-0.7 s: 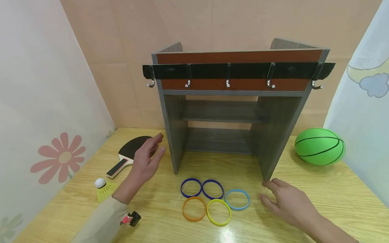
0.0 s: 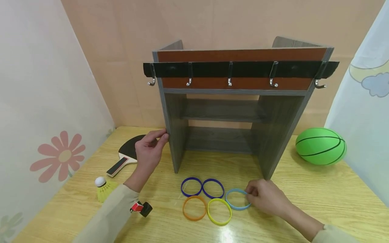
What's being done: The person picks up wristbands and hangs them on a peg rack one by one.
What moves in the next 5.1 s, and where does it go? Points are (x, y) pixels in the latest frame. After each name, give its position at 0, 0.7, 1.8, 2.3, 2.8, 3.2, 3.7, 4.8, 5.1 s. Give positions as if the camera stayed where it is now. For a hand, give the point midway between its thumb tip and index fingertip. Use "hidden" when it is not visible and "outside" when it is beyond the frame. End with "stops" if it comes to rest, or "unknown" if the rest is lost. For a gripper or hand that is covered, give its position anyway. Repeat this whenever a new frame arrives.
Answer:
light blue wristband: (238, 199) (241, 177) (193, 115) (167, 100) (162, 94) (164, 97) (157, 97) stops
right hand: (250, 199) (258, 179) (212, 125) (185, 108) (176, 101) (180, 106) (194, 123) (228, 181) (224, 185)

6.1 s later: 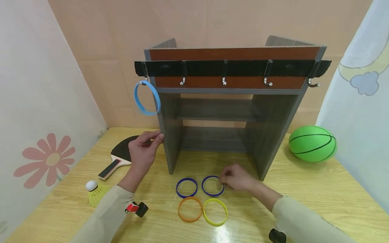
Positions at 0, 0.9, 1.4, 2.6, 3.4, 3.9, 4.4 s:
dark blue wristband: (213, 186) (219, 172) (221, 153) (189, 94) (187, 97) (184, 98) (184, 98)
right hand: (223, 184) (234, 176) (237, 161) (210, 103) (203, 105) (207, 121) (215, 162)

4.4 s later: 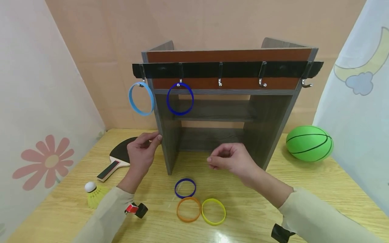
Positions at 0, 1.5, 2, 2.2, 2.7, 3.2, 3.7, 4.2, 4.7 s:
yellow wristband: (213, 212) (214, 211) (215, 213) (218, 213) (220, 210) (220, 188) (224, 157) (227, 121) (220, 100)
right hand: (212, 162) (223, 210) (225, 209) (228, 210) (234, 208) (238, 195) (242, 170) (242, 136) (235, 116)

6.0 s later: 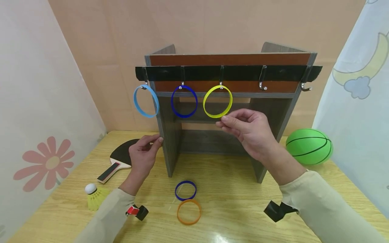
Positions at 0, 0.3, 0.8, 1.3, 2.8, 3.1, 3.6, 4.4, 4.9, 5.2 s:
orange wristband: (189, 212) (189, 212) (189, 212) (189, 212) (190, 212) (190, 212) (192, 214) (196, 213) (209, 201) (218, 183)
right hand: (227, 118) (226, 131) (214, 169) (207, 200) (202, 212) (202, 213) (203, 214) (210, 211) (226, 205) (235, 189)

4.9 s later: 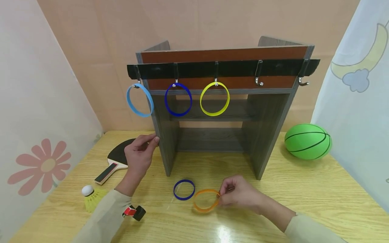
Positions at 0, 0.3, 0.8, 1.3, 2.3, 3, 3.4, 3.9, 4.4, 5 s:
orange wristband: (207, 200) (215, 182) (229, 150) (257, 120) (263, 95) (255, 99) stops
right hand: (225, 204) (233, 188) (248, 161) (272, 136) (274, 112) (263, 121) (245, 140) (207, 176) (197, 194) (194, 190)

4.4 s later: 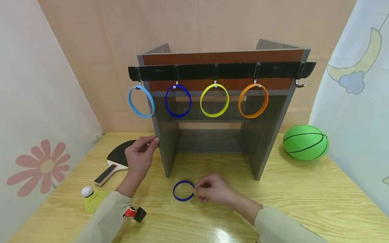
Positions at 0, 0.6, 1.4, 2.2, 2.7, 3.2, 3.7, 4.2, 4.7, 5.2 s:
dark blue wristband: (184, 190) (184, 190) (184, 190) (187, 194) (189, 196) (202, 194) (227, 171) (260, 138) (288, 113) (302, 97)
right hand: (196, 194) (194, 191) (193, 190) (196, 191) (199, 194) (217, 194) (246, 175) (281, 147) (306, 128) (313, 117)

